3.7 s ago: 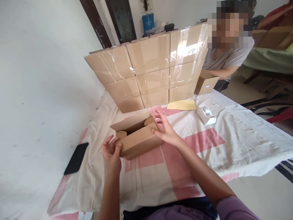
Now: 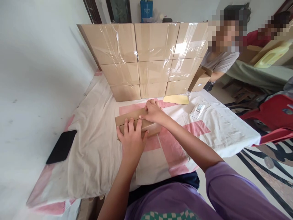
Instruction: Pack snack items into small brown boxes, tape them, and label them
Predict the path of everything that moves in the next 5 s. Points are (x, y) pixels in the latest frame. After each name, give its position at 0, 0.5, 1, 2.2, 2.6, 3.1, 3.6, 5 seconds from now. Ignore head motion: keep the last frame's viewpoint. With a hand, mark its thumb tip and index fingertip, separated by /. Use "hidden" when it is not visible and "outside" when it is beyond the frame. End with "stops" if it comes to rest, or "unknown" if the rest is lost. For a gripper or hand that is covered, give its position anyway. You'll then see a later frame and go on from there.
small brown cardboard box: (139, 123) (139, 121) (141, 119) (145, 122) (143, 122) (142, 123) (142, 122) (138, 123)
left hand: (145, 130)/(141, 120) (145, 129)/(146, 118) (146, 130)/(148, 117) (145, 132)/(148, 120) (145, 132)/(147, 120) (145, 132)/(147, 120) (145, 131)/(147, 120) (158, 132)/(150, 122)
right hand: (140, 117)/(146, 112) (172, 107)/(174, 110) unknown

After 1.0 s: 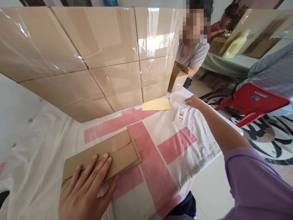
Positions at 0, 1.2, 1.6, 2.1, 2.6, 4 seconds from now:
small brown cardboard box: (102, 162) (110, 163) (107, 162) (106, 162) (106, 162) (97, 170)
small white label sticker: hidden hidden hidden (135, 149) (135, 147) (136, 158)
left hand: (113, 174)/(110, 157) (113, 176)/(113, 160) (113, 176)/(111, 159) (113, 176)/(112, 159) (112, 176)/(111, 159) (134, 168)/(116, 163)

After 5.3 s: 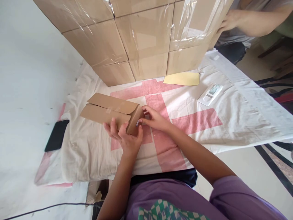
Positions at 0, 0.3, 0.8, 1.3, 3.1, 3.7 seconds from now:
small brown cardboard box: (114, 112) (115, 112) (117, 106) (117, 106) (275, 97) (253, 50)
left hand: (138, 125)/(127, 123) (136, 125)/(125, 122) (135, 124)/(121, 117) (134, 124)/(120, 117) (268, 117)/(275, 105) (255, 61)/(258, 56)
right hand: (139, 120)/(137, 112) (138, 122)/(135, 111) (135, 119)/(135, 108) (136, 120)/(135, 108) (268, 121)/(278, 121) (256, 103)/(266, 99)

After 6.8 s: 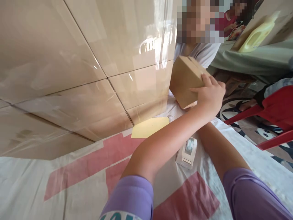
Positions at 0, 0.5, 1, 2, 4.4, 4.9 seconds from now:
small brown cardboard box: hidden (197, 82) (184, 87) (186, 92) stops

